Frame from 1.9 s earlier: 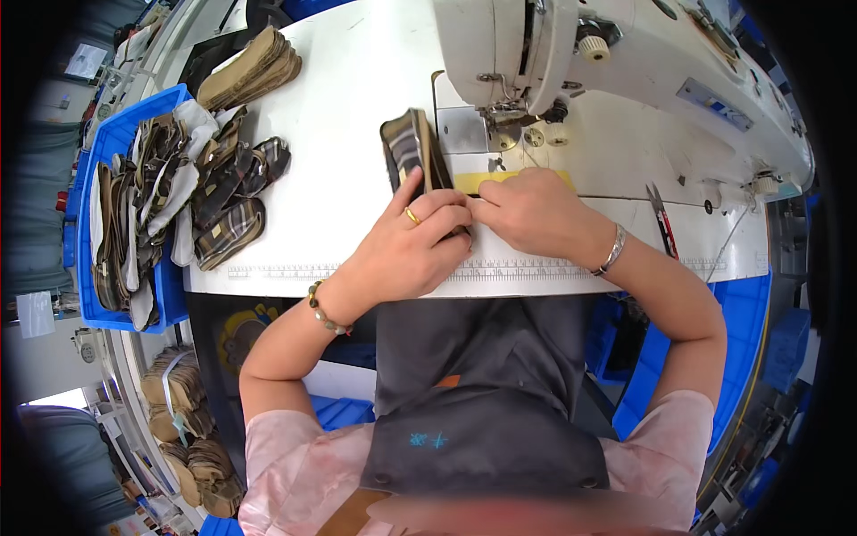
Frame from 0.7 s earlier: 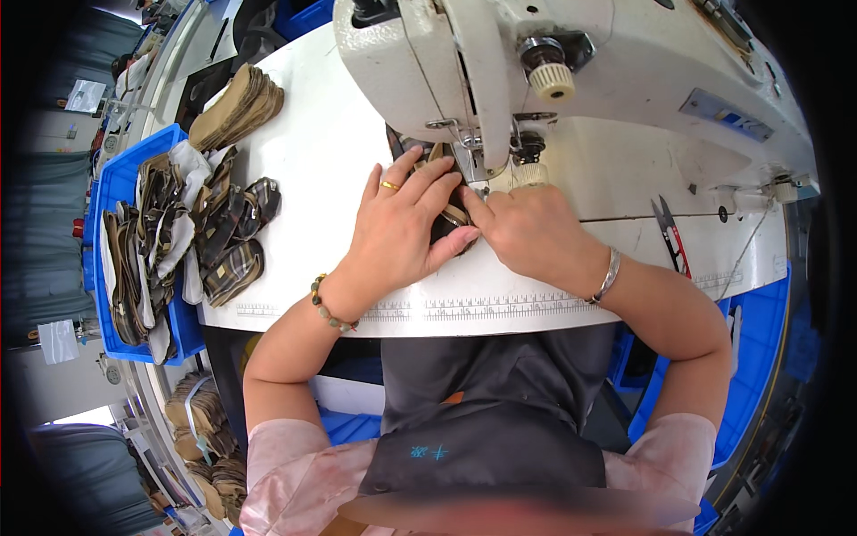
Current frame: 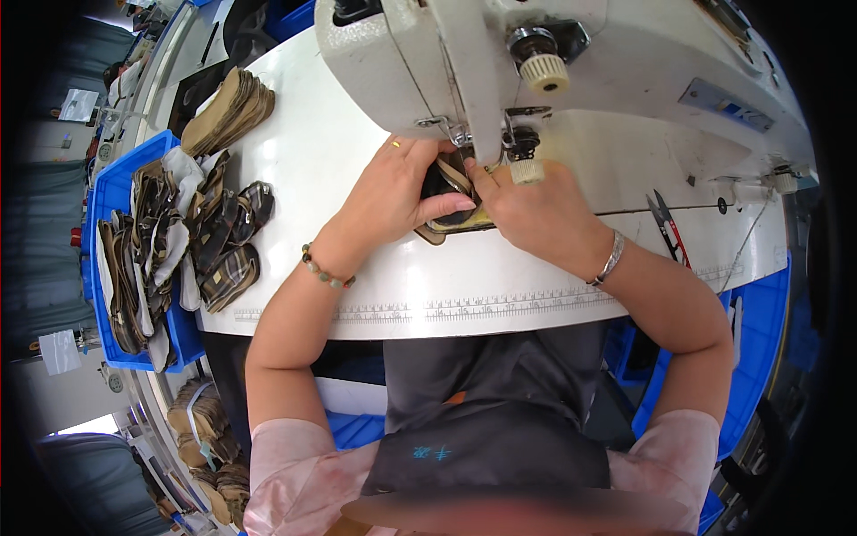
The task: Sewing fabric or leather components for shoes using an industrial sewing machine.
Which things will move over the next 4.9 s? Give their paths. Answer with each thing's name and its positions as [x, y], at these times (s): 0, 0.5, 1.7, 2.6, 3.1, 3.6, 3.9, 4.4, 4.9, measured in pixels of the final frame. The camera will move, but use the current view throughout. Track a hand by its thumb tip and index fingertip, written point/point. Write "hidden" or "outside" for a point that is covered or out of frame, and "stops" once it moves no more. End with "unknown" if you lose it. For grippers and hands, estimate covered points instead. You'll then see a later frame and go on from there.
brown plaid zippered fabric piece: [445, 174] [446, 162] [444, 164] [429, 160] [437, 156] [436, 151] [435, 157] [435, 155] [425, 149]
left hand: [473, 210]/[444, 149] [455, 219]/[469, 183] [446, 180]/[442, 167] [433, 192]/[445, 181] [447, 205]/[460, 191] [454, 205]/[468, 188] [451, 192]/[466, 172] [455, 197]/[467, 177] [458, 193]/[466, 177]
right hand: [498, 198]/[498, 198] [497, 197]/[496, 196] [479, 215]/[479, 210] [485, 223]/[475, 199] [494, 235]/[491, 221] [492, 231]/[488, 213] [493, 218]/[482, 187] stops

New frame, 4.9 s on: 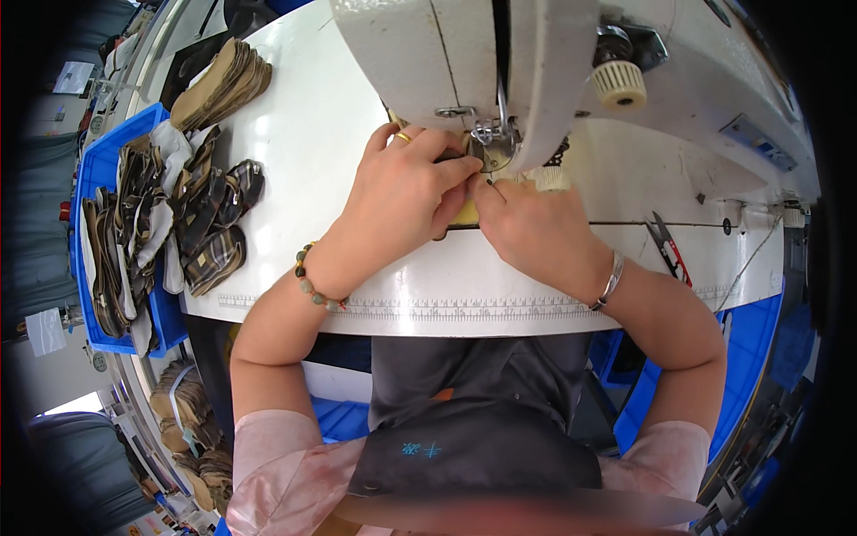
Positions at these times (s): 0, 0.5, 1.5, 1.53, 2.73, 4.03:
brown plaid zippered fabric piece: [428, 137] [398, 119] [395, 146] [395, 150] [396, 156] [392, 144]
left hand: [461, 186]/[471, 170] [462, 187]/[472, 154] [461, 201]/[466, 157] [462, 204]/[468, 159] [450, 170]/[451, 145] [454, 190]/[477, 166]
right hand: [494, 214]/[486, 181] [498, 197]/[490, 176] [506, 201]/[482, 177] [507, 202]/[485, 179] [480, 195]/[510, 192] [502, 207]/[502, 202]

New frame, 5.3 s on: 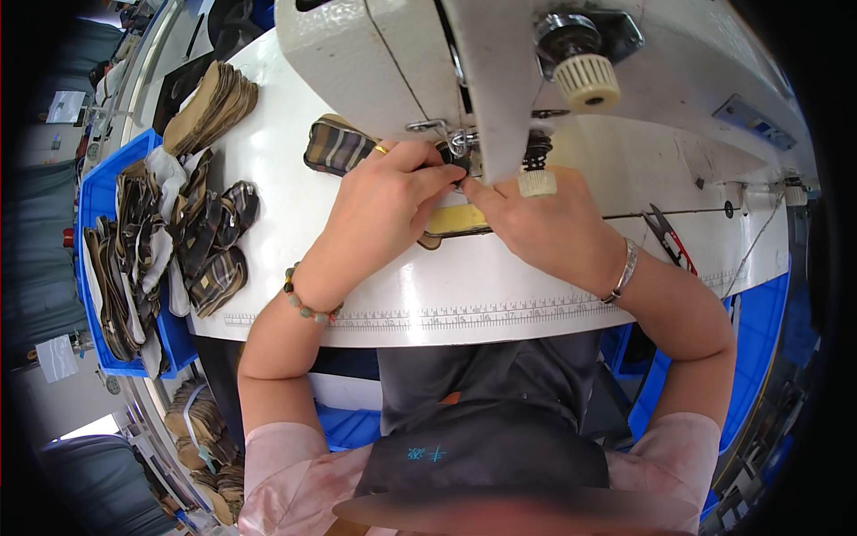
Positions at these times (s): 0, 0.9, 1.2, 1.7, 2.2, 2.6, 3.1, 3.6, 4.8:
brown plaid zippered fabric piece: [378, 153] [377, 151] [376, 158] [381, 156] [378, 156] [380, 154] [383, 152] [377, 155] [380, 181]
left hand: [428, 193]/[454, 175] [430, 187]/[460, 173] [440, 176]/[460, 161] [436, 167]/[453, 154] [438, 155]/[451, 150] [444, 150]/[452, 147] [445, 154]/[453, 149] [437, 174]/[452, 161] [445, 164]/[450, 149]
right hand: [498, 210]/[483, 198] [505, 202]/[478, 176] [500, 196]/[489, 183] [490, 168]/[494, 168] [490, 174]/[492, 175] [491, 173]/[488, 172] [495, 163]/[487, 157] [511, 204]/[482, 171] [507, 179]/[481, 154]

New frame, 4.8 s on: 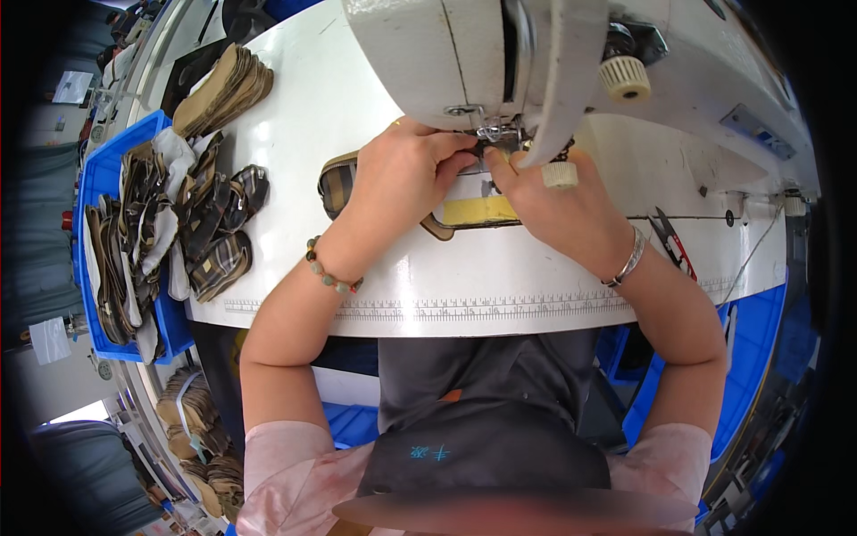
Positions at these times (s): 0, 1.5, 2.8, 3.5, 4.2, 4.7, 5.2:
brown plaid zippered fabric piece: [395, 172] [408, 217] [413, 220] [421, 224] [443, 233] [462, 222] [416, 281]
left hand: [460, 159]/[465, 145] [458, 158]/[446, 147] [458, 157]/[443, 146] [464, 151]/[429, 148] [474, 148]/[455, 132] [451, 136]/[436, 122] [416, 215]/[401, 207]
right hand: [520, 177]/[496, 150] [516, 196]/[490, 159] [506, 193]/[506, 190] [503, 202]/[509, 202] [488, 235]/[492, 222] [496, 222]/[500, 214] [502, 268]/[511, 257]

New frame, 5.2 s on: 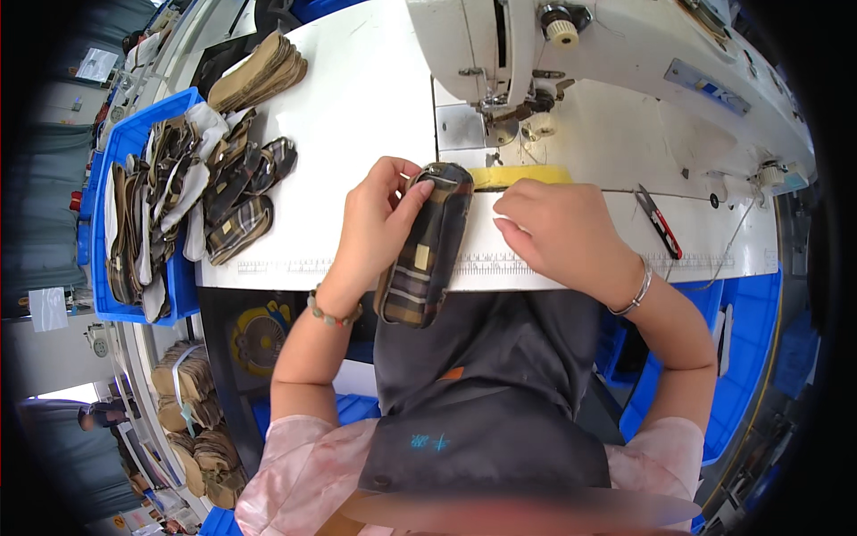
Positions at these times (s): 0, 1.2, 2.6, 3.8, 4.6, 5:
brown plaid zippered fabric piece: [424, 245] [568, 258] hidden hidden hidden hidden
second brown plaid zippered fabric piece: hidden hidden [214, 170] [481, 290] [461, 325] [457, 328]
left hand: [428, 185]/[416, 178] [456, 293]/[476, 274] [215, 173]/[202, 159] [453, 324]/[421, 273] [445, 313]/[439, 279] [425, 308]/[425, 274]
right hand: [503, 227]/[512, 220] [624, 260]/[614, 252] [693, 271]/[678, 257] [488, 289]/[499, 224] [486, 317]/[478, 315] [478, 318]/[483, 316]

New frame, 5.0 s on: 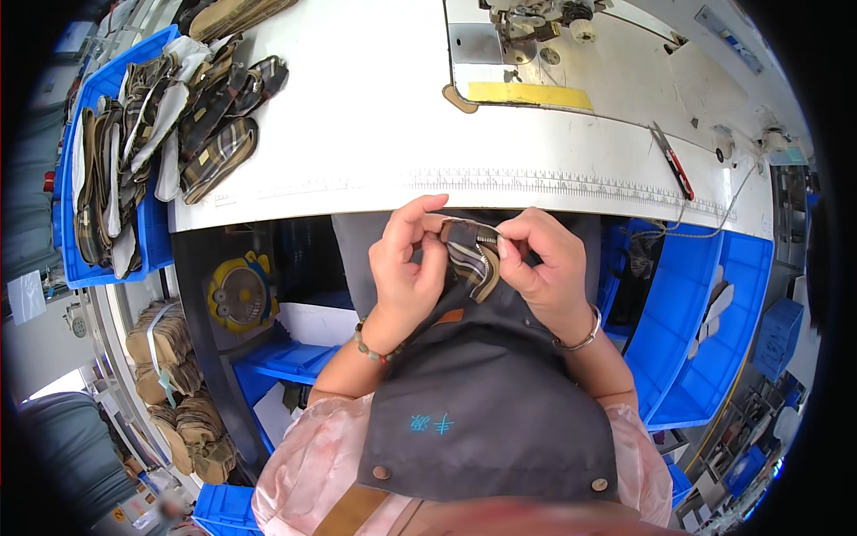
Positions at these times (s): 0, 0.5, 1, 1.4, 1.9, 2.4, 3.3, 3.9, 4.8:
second brown plaid zippered fabric piece: [471, 255] [471, 258] [461, 259] [456, 243] [488, 250] [487, 270] [480, 267] [471, 273] [537, 237]
left hand: [432, 234]/[435, 194] [467, 243]/[463, 222] [416, 226]/[420, 207] [376, 246]/[399, 228] [426, 251]/[444, 242] [472, 253]/[478, 256] [464, 240]/[474, 242] [420, 221]/[450, 228] [432, 247]/[453, 230]
right hand: [496, 243]/[501, 240] [494, 244]/[500, 240] [506, 241]/[496, 223] [498, 267]/[496, 233] [496, 263]/[500, 247] [489, 278]/[499, 262] [507, 253]/[497, 250] [535, 251]/[525, 246] [624, 240]/[610, 205]

